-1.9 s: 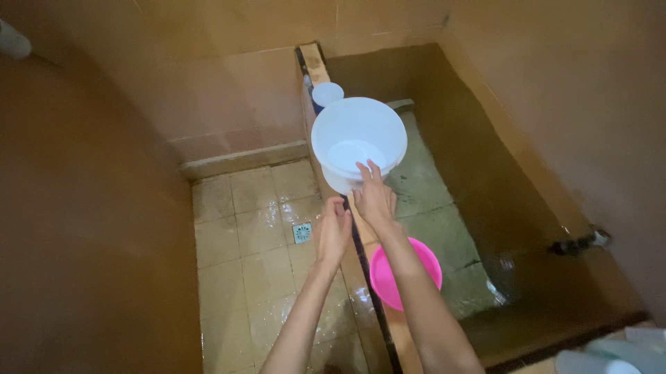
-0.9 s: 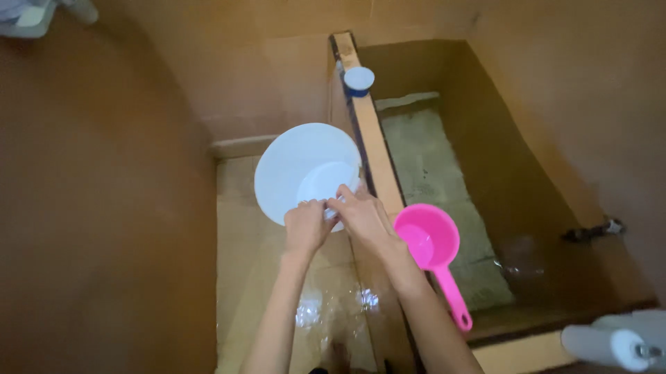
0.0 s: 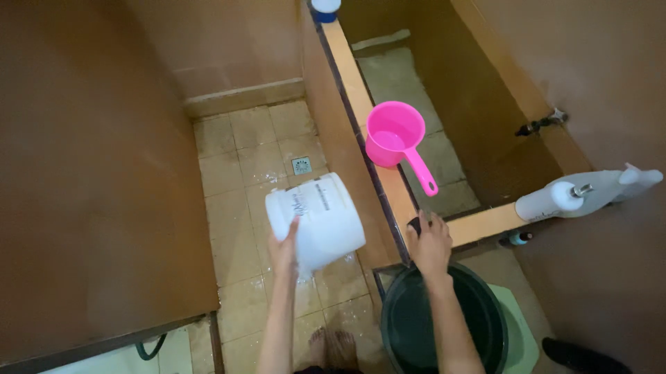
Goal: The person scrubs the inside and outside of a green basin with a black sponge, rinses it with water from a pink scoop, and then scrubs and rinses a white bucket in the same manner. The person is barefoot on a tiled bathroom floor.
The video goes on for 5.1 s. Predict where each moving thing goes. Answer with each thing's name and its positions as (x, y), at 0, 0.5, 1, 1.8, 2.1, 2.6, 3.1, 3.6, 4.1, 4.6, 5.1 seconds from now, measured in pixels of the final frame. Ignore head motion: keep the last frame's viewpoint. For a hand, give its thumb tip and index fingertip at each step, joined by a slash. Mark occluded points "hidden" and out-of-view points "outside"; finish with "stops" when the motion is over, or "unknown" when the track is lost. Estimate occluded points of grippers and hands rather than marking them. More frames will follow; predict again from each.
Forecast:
white plastic bucket: (315, 221) (308, 234) (288, 232) (266, 233) (251, 233) (252, 227) (257, 226) (252, 208) (241, 209) (237, 194) (240, 193)
black scrub brush: (418, 228) (411, 221) (285, 226) (256, 176) (283, 209) (240, 214) (274, 182) (260, 179) (236, 179) (212, 224) (227, 211)
left hand: (296, 220)/(293, 217) (263, 245)/(268, 238) (236, 253)/(249, 246) (224, 242)/(232, 236) (203, 253)/(212, 242) (208, 242)/(216, 234) (228, 228)/(229, 223) (215, 211)/(227, 206) (232, 206)/(236, 204) (206, 217)/(213, 207) (200, 228)/(208, 214)
right hand: (409, 229)/(421, 212) (404, 224)/(418, 207) (287, 235)/(276, 208) (284, 183)/(277, 178) (308, 214)/(301, 199) (275, 214)/(264, 193) (287, 176)/(283, 159) (288, 186)/(287, 160) (276, 184)/(268, 159) (245, 209)/(255, 198) (255, 220)/(247, 209)

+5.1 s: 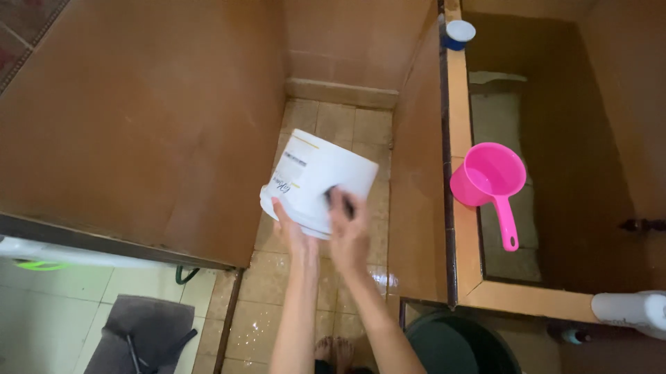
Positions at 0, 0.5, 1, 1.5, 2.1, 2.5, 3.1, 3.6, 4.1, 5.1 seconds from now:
white plastic bucket: (317, 183) (316, 173) (327, 199) (311, 176) (328, 182) (340, 217) (337, 221) (335, 211) (327, 204) (334, 214)
black scrub brush: (340, 202) (358, 203) (336, 151) (332, 205) (382, 205) (361, 199) (331, 191) (334, 195) (325, 215) (389, 178)
left hand: (274, 200)/(282, 190) (281, 187)/(284, 176) (321, 202)/(321, 203) (273, 195)/(282, 185) (265, 203)/(280, 186) (272, 203)/(292, 201) (310, 206)/(319, 207) (306, 199)/(317, 199) (290, 197)/(302, 195) (285, 205)/(301, 204)
right hand: (329, 213)/(327, 201) (354, 214)/(368, 195) (340, 158)/(329, 135) (319, 216)/(322, 194) (372, 207)/(392, 193) (400, 189)/(388, 187) (325, 207)/(319, 188) (326, 211)/(323, 189) (319, 231)/(313, 207) (387, 174)/(388, 161)

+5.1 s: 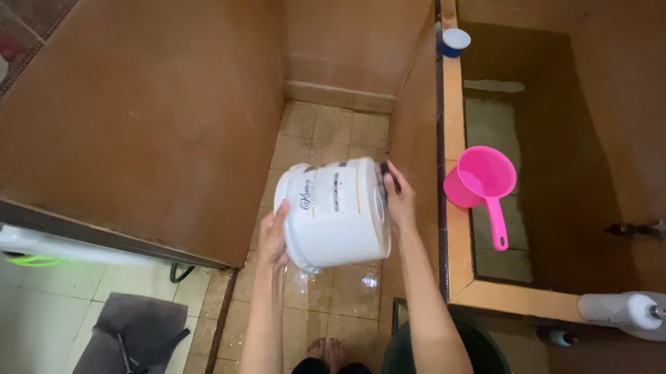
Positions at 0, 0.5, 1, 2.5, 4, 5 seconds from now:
white plastic bucket: (333, 214) (351, 215) (351, 187) (355, 190) (331, 181) (342, 185)
black scrub brush: (388, 180) (415, 177) (415, 174) (314, 186) (363, 183) hidden
left hand: (285, 203)/(300, 203) (351, 219)/(343, 211) (358, 244)/(366, 233) (302, 213)/(294, 185) (282, 185)/(274, 170) (291, 186)/(283, 174)
right hand: (386, 176)/(388, 163) (430, 168)/(420, 155) (398, 185)/(416, 172) (311, 192)/(308, 179) (358, 193)/(360, 190) (356, 199)/(360, 194)

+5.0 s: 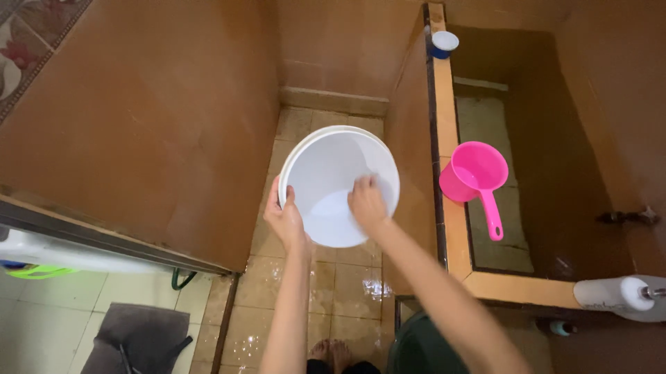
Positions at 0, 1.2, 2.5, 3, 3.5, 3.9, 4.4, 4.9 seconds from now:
white plastic bucket: (339, 186) (352, 205) (352, 210) (350, 215) (374, 235) (374, 241) (382, 217) (380, 192)
black scrub brush: hidden (369, 164) (331, 173) (359, 254) (460, 268) (455, 283) stops
pink water scoop: (475, 175) (475, 175) (475, 175) (475, 175) (475, 175) (475, 175) (470, 179) (529, 207)
left hand: (290, 189)/(281, 177) (307, 205)/(300, 191) (309, 209)/(302, 195) (310, 218)/(302, 206) (339, 241)/(329, 228) (340, 243)/(330, 231) (356, 214)/(348, 202) (351, 192)/(345, 184)
right hand: (354, 200)/(356, 195) (371, 184)/(370, 177) (346, 188)/(336, 180) (363, 262)/(360, 253) (451, 271)/(460, 260) (443, 284)/(462, 271) (461, 211)/(461, 216) (487, 244)/(496, 242)

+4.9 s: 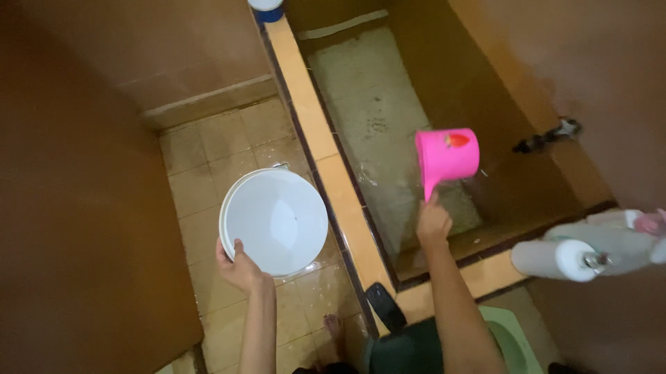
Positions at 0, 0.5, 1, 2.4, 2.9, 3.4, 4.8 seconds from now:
white plastic bucket: (274, 221) (262, 227) (251, 221) (225, 254) (210, 240) (222, 215) (207, 240)
pink water scoop: (446, 156) (395, 169) (295, 162) (218, 240) (222, 248) (212, 216) (193, 221)
left hand: (237, 242)/(226, 235) (225, 251)/(217, 246) (230, 255)/(215, 253) (243, 249)/(228, 249) (251, 242)/(245, 238) (258, 250)/(258, 240) (248, 241)/(228, 239)
right hand: (425, 206)/(434, 197) (392, 202)/(392, 209) (332, 211)/(335, 215) (264, 274)/(276, 263) (270, 284)/(280, 272) (256, 260)/(270, 251) (242, 270)/(255, 261)

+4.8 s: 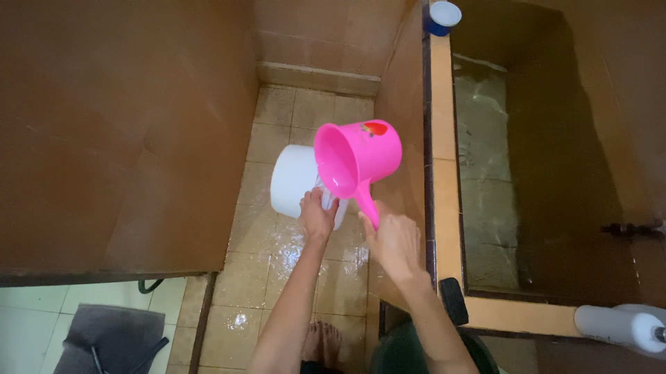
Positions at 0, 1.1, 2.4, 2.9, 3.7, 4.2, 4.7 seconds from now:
white plastic bucket: (306, 185) (328, 186) (354, 190) (352, 180) (351, 186) (338, 185) (317, 182)
pink water scoop: (357, 158) (388, 143) (539, 198) (485, 218) (505, 183) (414, 144) (360, 152)
left hand: (338, 201)/(322, 192) (307, 216)/(300, 208) (343, 223)/(328, 214) (343, 213)/(324, 210) (340, 219)/(319, 212) (315, 215)/(301, 204) (300, 206)/(283, 197)
right hand: (362, 215)/(371, 214) (397, 221)/(401, 205) (499, 233)/(502, 231) (456, 258)/(460, 256) (494, 226)/(491, 232) (419, 193)/(421, 182) (377, 206)/(384, 205)

